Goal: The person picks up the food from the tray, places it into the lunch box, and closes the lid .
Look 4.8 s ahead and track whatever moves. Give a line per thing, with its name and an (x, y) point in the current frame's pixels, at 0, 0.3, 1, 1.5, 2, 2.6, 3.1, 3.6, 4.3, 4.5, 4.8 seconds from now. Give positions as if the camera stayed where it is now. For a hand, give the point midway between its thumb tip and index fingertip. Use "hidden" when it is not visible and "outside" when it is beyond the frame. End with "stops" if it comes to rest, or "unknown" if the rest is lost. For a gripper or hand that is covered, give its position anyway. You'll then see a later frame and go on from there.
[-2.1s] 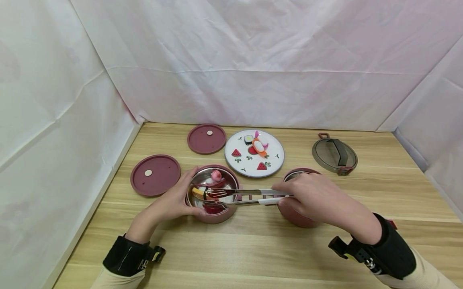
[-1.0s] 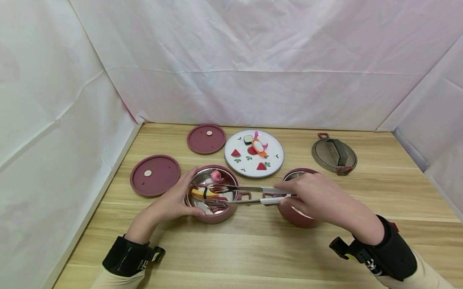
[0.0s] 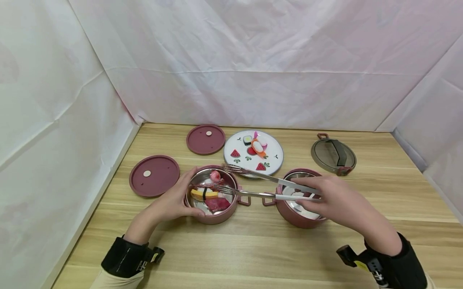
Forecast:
metal tongs with white grips: (269, 187) (283, 181) (298, 177) (306, 176) (308, 176) (309, 174) (308, 174) (309, 174) (309, 174) (309, 173) (307, 167)
right hand: (295, 193) (307, 190) (322, 190) (328, 191) (328, 191) (329, 191) (329, 190) (330, 190) (330, 190) (330, 190) (329, 183)

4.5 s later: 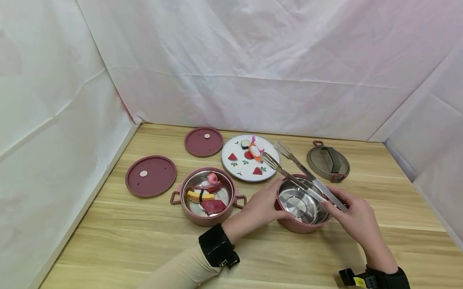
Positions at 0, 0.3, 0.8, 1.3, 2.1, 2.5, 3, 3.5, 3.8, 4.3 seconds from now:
metal tongs with white grips: (305, 178) (303, 172) (296, 156) (291, 159) (286, 160) (286, 160) (286, 160) (286, 160) (287, 159) (293, 158)
right hand: (325, 194) (324, 188) (317, 167) (308, 167) (305, 167) (303, 167) (302, 167) (302, 167) (305, 166) (311, 166)

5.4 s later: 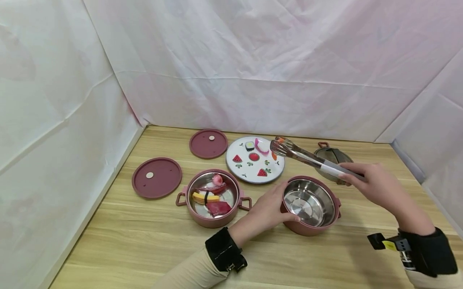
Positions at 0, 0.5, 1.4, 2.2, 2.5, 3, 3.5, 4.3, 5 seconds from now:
metal tongs with white grips: (317, 162) (342, 170) (350, 209) (341, 211) (340, 211) (342, 211) (352, 205) (331, 165) (307, 145)
orange shrimp sushi: (276, 149) (295, 154) (298, 198) (295, 205) stops
right hand: (343, 171) (376, 184) (386, 217) (370, 218) (369, 218) (373, 218) (379, 213) (355, 180) (325, 153)

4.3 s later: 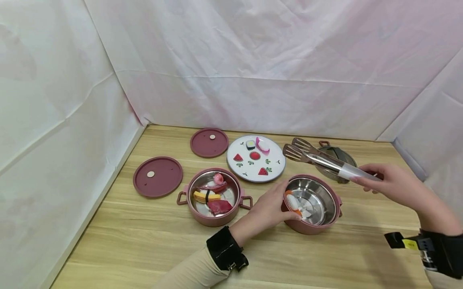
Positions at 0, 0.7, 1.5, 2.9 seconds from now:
metal tongs with white grips: (332, 164) (308, 144) (292, 148) (294, 147)
right hand: (356, 178) (326, 152) (309, 156) (313, 156)

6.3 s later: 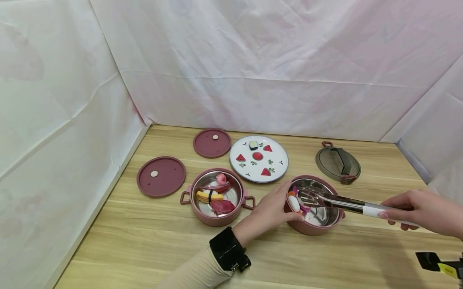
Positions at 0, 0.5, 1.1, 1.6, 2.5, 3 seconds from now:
metal tongs with white grips: (357, 206) (360, 199) (354, 187) (343, 179) (319, 163) hidden
right hand: (382, 213) (390, 205) (381, 194) (367, 185) (341, 169) unknown

